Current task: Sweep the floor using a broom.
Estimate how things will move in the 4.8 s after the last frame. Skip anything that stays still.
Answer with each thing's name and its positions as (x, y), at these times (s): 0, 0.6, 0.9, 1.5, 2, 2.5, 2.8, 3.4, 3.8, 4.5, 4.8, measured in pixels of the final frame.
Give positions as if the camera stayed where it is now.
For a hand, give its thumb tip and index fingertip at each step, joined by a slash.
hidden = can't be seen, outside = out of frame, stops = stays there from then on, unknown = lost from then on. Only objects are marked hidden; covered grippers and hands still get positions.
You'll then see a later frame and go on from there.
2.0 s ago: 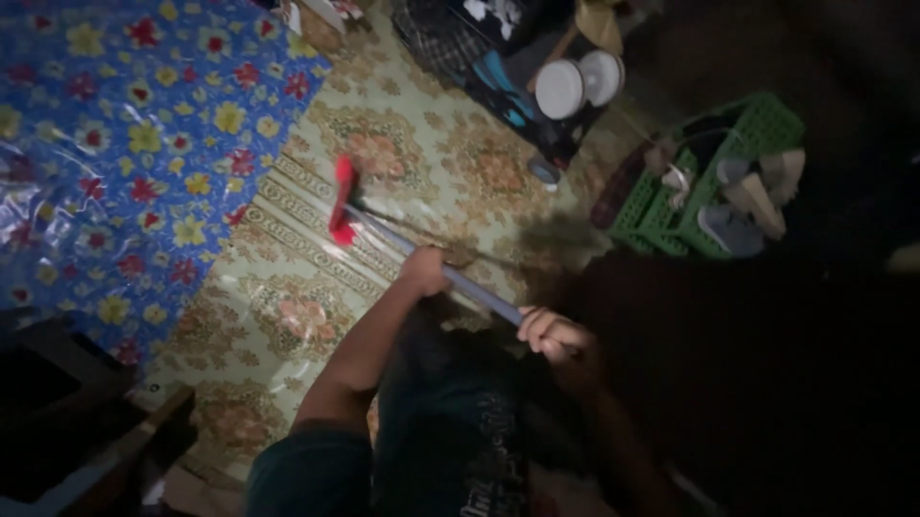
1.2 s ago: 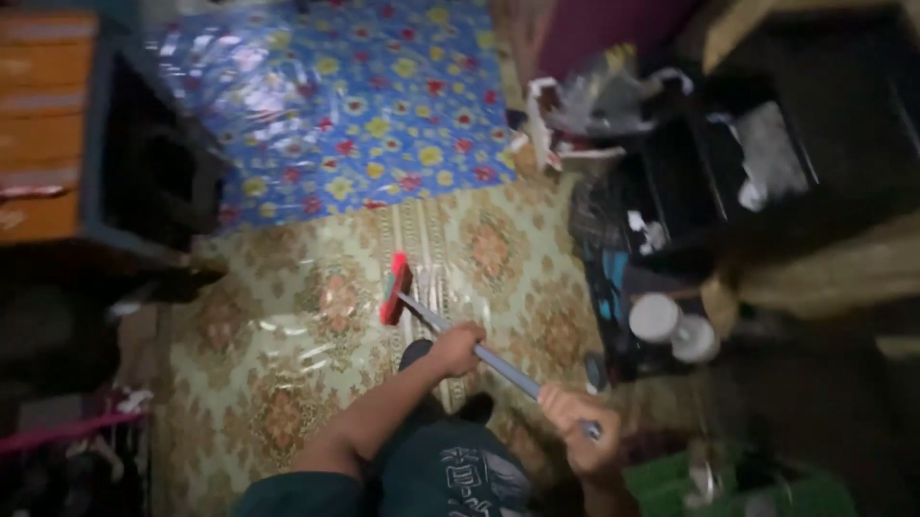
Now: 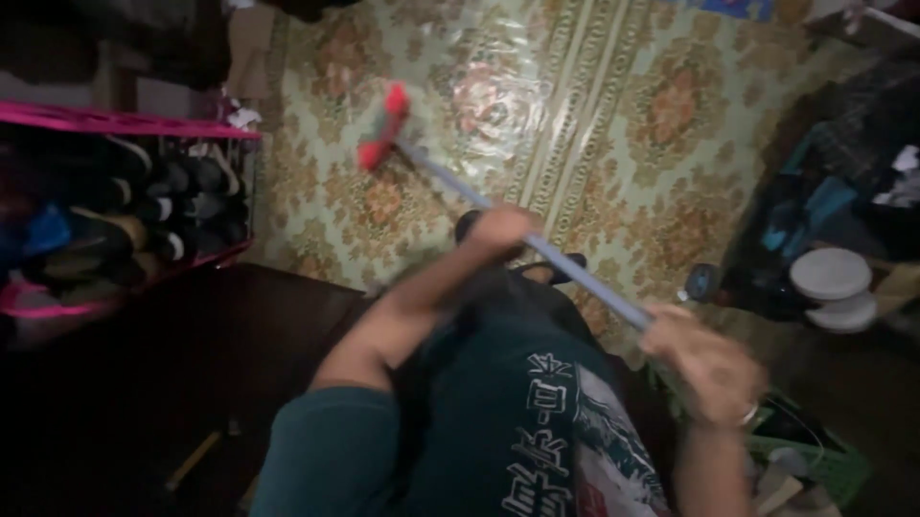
red broom with gray handle: (471, 197) (409, 206) (373, 210) (416, 259) (525, 248) (644, 257) (647, 251) (789, 299) (699, 256) (710, 213) (547, 158)
left hand: (525, 242)/(528, 240) (464, 241)/(462, 238) (447, 232)/(441, 234) (430, 255)/(430, 254) (552, 303)/(553, 299) (628, 299)/(626, 296) (636, 296)/(635, 290) (750, 335)/(762, 325) (686, 283)/(680, 275) (702, 263)/(706, 262) (595, 205)/(590, 200)
right hand: (688, 365)/(671, 364) (529, 330)/(534, 336) (524, 329)/(533, 346) (464, 337)/(477, 342) (715, 483)/(703, 490) (764, 466)/(759, 469) (860, 477)/(823, 452) outside outside/(901, 440) (911, 390)/(891, 396) (784, 277)/(756, 296)

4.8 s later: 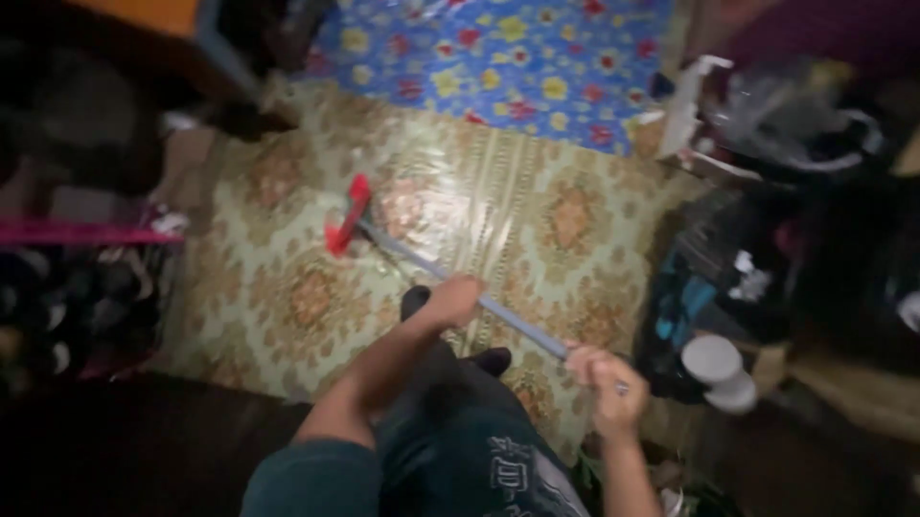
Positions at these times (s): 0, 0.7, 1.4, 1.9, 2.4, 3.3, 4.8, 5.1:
red broom with gray handle: (431, 269) (358, 248) (477, 285) (514, 306) (673, 313) (705, 326) (442, 177) (480, 163)
left hand: (485, 305)/(481, 301) (416, 297)/(417, 289) (510, 355)/(520, 351) (503, 308)/(494, 305) (653, 360)/(653, 354) (693, 370)/(700, 365) (473, 224)/(469, 226) (511, 223)/(511, 225)
right hand: (611, 367)/(597, 384) (466, 356)/(462, 354) (561, 483)/(567, 499) (588, 381)/(586, 384) (847, 465)/(846, 469) (864, 491)/(856, 493) (574, 239)/(568, 251) (651, 239)/(641, 266)

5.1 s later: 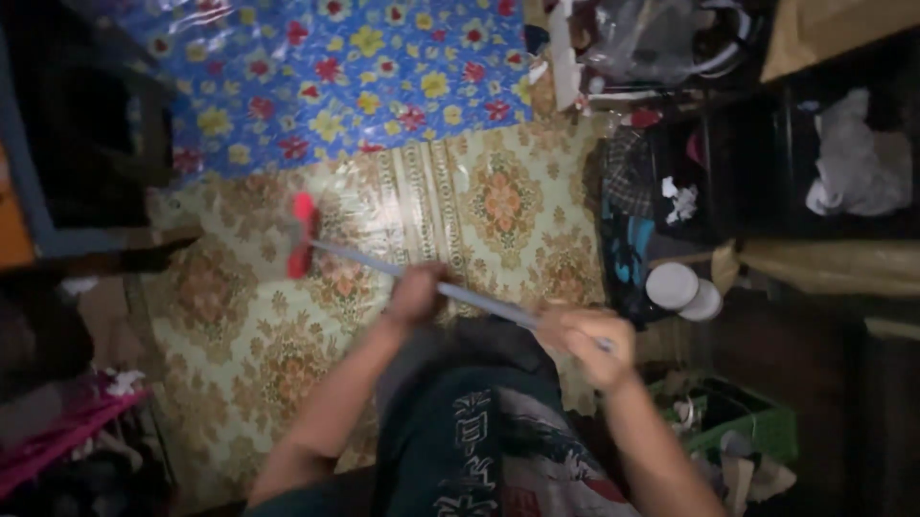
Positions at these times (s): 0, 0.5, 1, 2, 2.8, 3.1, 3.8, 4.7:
red broom with gray handle: (391, 270) (528, 248) (620, 231) (668, 215) (549, 209) (471, 208) (460, 182) (574, 137)
left hand: (447, 284)/(448, 283) (547, 288)/(550, 282) (607, 262)/(618, 257) (659, 247)/(668, 242) (594, 238)/(596, 231) (527, 237)/(534, 233) (515, 238)/(512, 235) (582, 203)/(585, 193)
right hand: (565, 337)/(567, 354) (659, 360)/(671, 368) (853, 309)/(844, 309) (900, 272)/(904, 277) (772, 244)/(755, 269) (652, 239)/(652, 255) (672, 232)/(665, 266) (836, 137)/(812, 175)

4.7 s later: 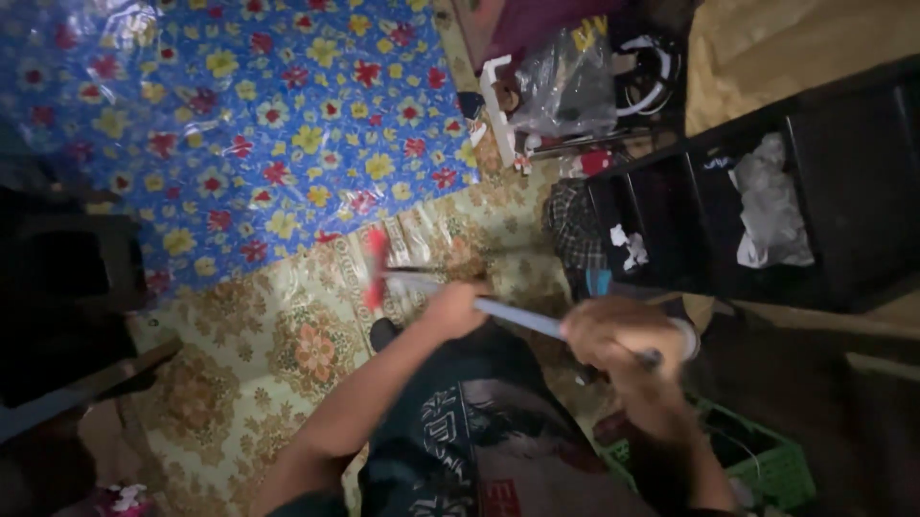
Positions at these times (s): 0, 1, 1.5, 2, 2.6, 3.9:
red broom with gray handle: (428, 287) (526, 224) (366, 249) (353, 244) (222, 293) (361, 160)
left hand: (483, 312)/(488, 298) (575, 258)/(567, 255) (438, 269)/(439, 256) (449, 255)/(453, 250) (259, 296)/(263, 292) (436, 204)/(438, 195)
right hand: (592, 343)/(593, 366) (716, 277)/(703, 301) (512, 261)/(517, 276) (399, 292)/(413, 290) (235, 293)/(252, 306) (516, 105)/(519, 154)

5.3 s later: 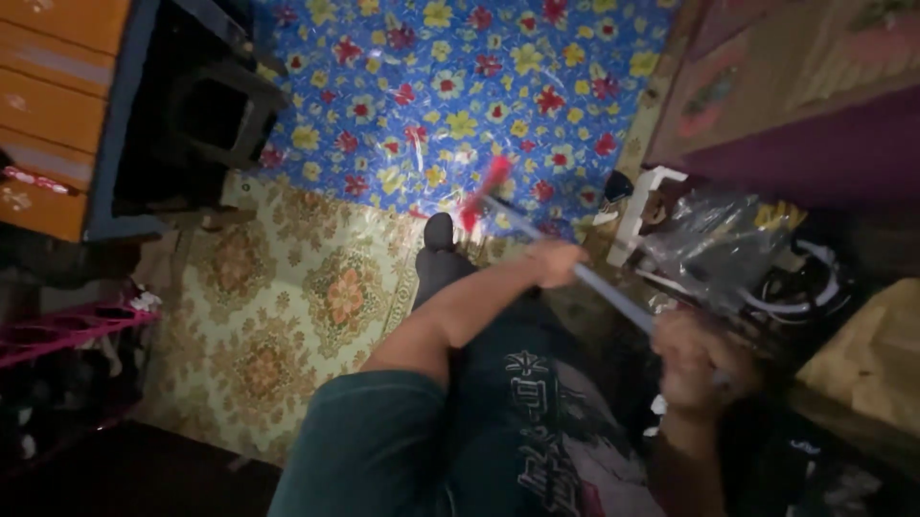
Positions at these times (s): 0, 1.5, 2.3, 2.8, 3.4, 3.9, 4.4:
red broom with gray handle: (532, 233) (449, 125) (522, 93) (705, 83) (664, 60) (555, 53) outside
left hand: (570, 278)/(582, 268) (502, 221)/(512, 211) (547, 175)/(554, 170) (685, 183)/(697, 173) (685, 159)/(696, 150) (602, 124)/(601, 120) (490, 76)/(496, 71)
right hand: (673, 334)/(664, 341) (538, 200)/(532, 241) (716, 149)/(699, 176) (918, 87)/(901, 117) outside (760, 72)/(743, 89) outside

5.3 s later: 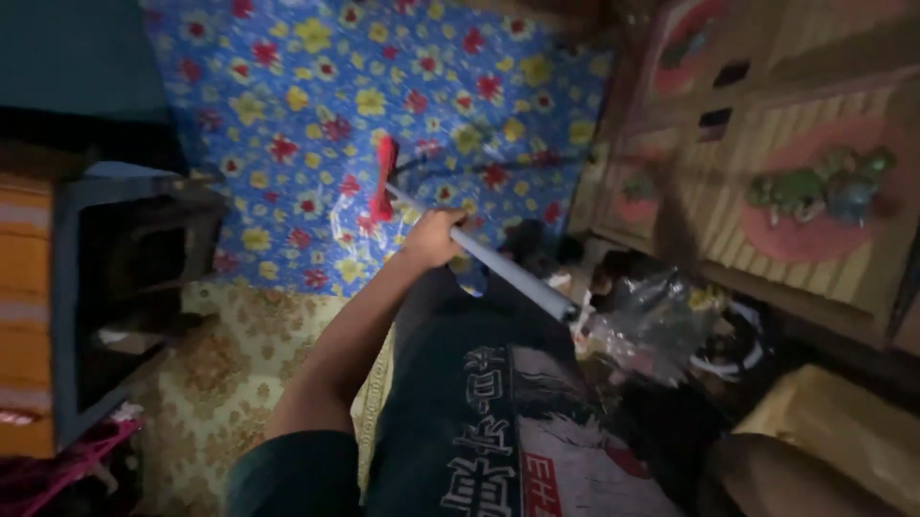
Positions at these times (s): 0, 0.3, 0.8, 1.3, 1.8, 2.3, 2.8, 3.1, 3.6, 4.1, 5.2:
red broom with gray handle: (420, 210) (430, 221) (548, 230) (549, 218) (493, 236) (597, 219) (547, 205) (641, 188) (505, 203) (447, 324) (417, 464)
left hand: (473, 237)/(461, 235) (484, 230)/(472, 232) (607, 256)/(606, 247) (604, 248)/(584, 246) (565, 256)/(562, 248) (620, 278)/(635, 266) (606, 245)/(607, 230) (679, 229)/(690, 214) (554, 206)/(552, 181) (504, 269)/(499, 249) (438, 419)/(429, 412)
right hand: (643, 337)/(645, 325) (738, 308)/(729, 281) (807, 307)/(790, 277) (880, 322)/(840, 260) (898, 349)/(838, 258) (796, 416)/(785, 403) (728, 295)/(718, 298) (711, 258)/(706, 259) (667, 214)/(674, 224) (557, 319)/(564, 318) (421, 507)/(435, 496)

